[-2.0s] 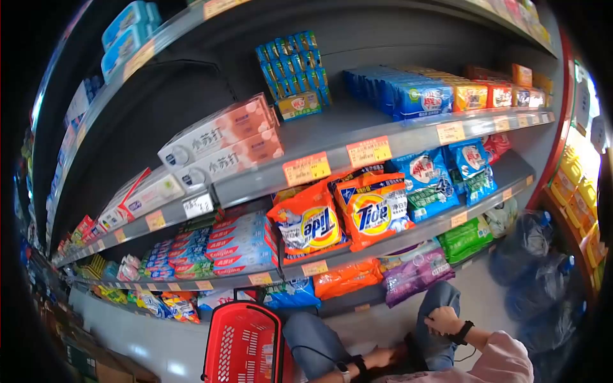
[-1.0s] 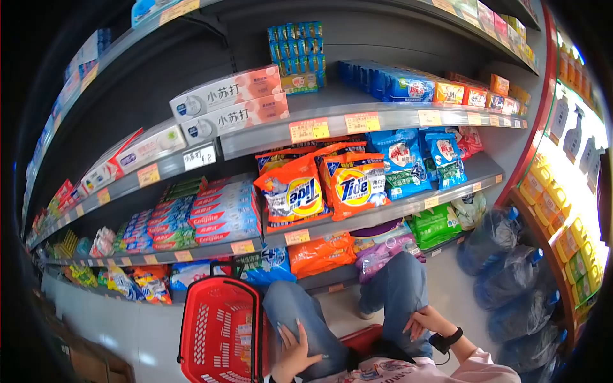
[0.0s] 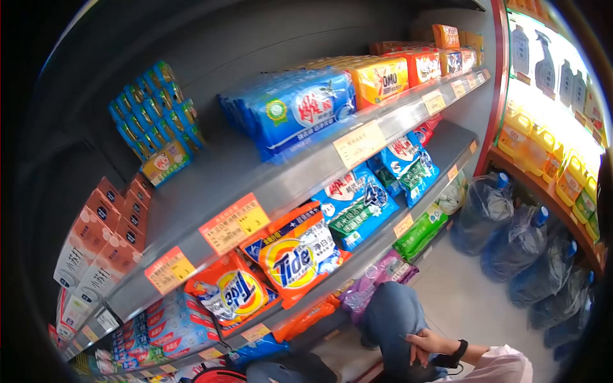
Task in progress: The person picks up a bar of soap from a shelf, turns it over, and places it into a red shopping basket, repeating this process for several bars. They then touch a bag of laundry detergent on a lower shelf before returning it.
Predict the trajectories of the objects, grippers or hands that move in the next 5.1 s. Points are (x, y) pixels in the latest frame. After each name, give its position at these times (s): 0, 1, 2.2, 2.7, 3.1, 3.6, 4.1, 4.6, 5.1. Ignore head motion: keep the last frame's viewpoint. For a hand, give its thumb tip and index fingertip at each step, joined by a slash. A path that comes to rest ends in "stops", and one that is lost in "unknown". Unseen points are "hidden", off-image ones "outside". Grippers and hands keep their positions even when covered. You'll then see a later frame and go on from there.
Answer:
red shopping basket: (218, 377) (218, 377) (218, 377) (218, 377) outside outside stops

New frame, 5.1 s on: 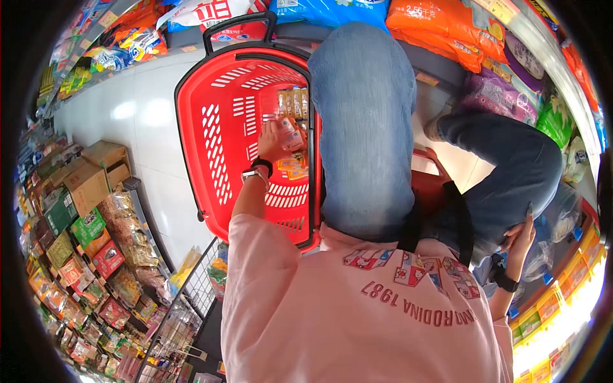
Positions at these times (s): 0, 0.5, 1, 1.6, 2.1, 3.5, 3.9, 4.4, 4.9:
pink and white soap pack: (290, 134) (297, 170) (298, 174) (293, 170) stops
yellow soap bar with blue edges: hidden (285, 136) (285, 136) (287, 138) (274, 147) hidden hidden hidden hidden
left hand: (290, 149)/(279, 120) (288, 183)/(293, 146) (299, 166)/(299, 165) (286, 143)/(278, 138) (272, 154)/(271, 150) unknown
right hand: (533, 214)/(513, 235) (532, 214)/(512, 233) (531, 215)/(513, 235) (522, 208)/(506, 208) (321, 188)/(291, 161) unknown

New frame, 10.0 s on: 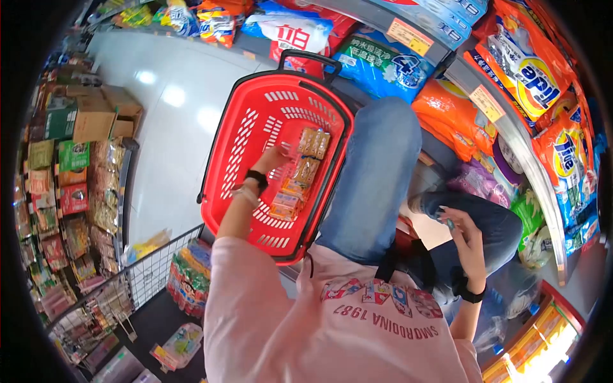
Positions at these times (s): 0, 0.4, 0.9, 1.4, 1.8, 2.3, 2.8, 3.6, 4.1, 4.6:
yellow soap bar with blue edges: (301, 169) (301, 167) (300, 165) (299, 164) (298, 166) (286, 173) (407, 155) hidden hidden hidden
left hand: (288, 159)/(285, 153) (308, 172)/(299, 171) (308, 176)/(301, 175) (307, 173)/(301, 172) (302, 167)/(297, 167) (278, 177)/(283, 167) (360, 186)/(368, 125) unknown
right hand: (453, 227)/(448, 211) (317, 179)/(307, 164) (307, 166)/(305, 160) (307, 164)/(306, 158) (307, 164)/(307, 158) (298, 163)/(297, 145) (450, 153)/(443, 126) unknown

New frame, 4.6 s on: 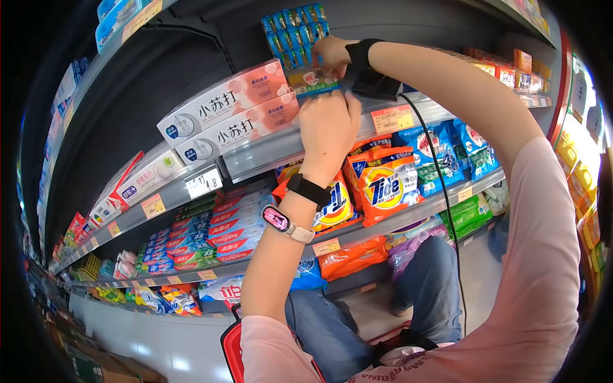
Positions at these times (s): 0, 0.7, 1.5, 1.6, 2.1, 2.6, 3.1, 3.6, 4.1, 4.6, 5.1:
yellow soap bar with blue edges: (320, 362) (320, 362) (320, 362) (320, 362) (320, 362) (320, 362) (315, 362) (308, 362) (299, 363) (288, 368) (333, 248)
left hand: (352, 96)/(339, 105) (350, 96)/(340, 107) (347, 99)/(339, 101) (348, 107)/(344, 90) (242, 354)/(236, 344) (299, 363)/(296, 363) (312, 360)/(307, 363) (314, 361)/(310, 363) (305, 368)/(299, 369) (273, 381)/(264, 367) (312, 273)/(299, 247)
right hand: (328, 74)/(317, 67) (324, 85)/(321, 68) (349, 61)/(334, 43) (351, 60)/(332, 46) (291, 337)/(272, 330) (292, 357)/(282, 354) (286, 353)/(277, 349) (289, 357)/(285, 354) (285, 354)/(277, 347) (289, 356)/(286, 354) (365, 247)/(354, 226)

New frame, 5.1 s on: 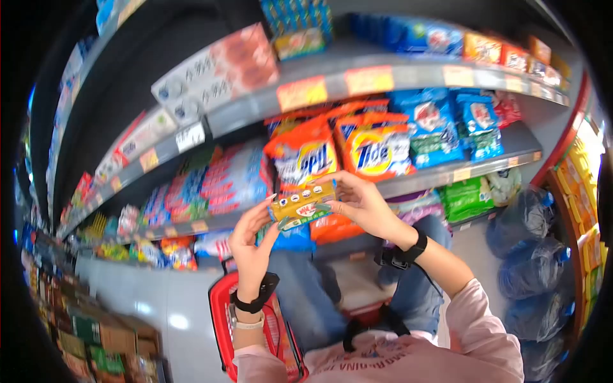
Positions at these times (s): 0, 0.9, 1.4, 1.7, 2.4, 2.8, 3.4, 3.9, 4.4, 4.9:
yellow soap bar with blue edges: (304, 205) (303, 42) (295, 43) (307, 47) stops
yellow soap bar with blue edges: hidden hidden hidden hidden (282, 323) (293, 320) (280, 321) (262, 322) (299, 250) (309, 31)
left hand: (276, 225)/(265, 199) (311, 98)/(301, 61) (311, 97)/(299, 60) (218, 202)/(183, 180) (274, 325)/(271, 322) (298, 323)/(293, 325) (299, 321)/(298, 323) (258, 331)/(259, 327) (281, 258)/(282, 245) (315, 93)/(300, 44)
right hand: (328, 205)/(318, 183) (327, 38)/(324, 29) (315, 35)/(310, 23) (283, 117)/(283, 103) (266, 287)/(257, 282) (266, 285)/(258, 281) (268, 288)/(259, 282) (268, 296)/(258, 285) (318, 248)/(308, 234) (334, 30)/(326, 14)

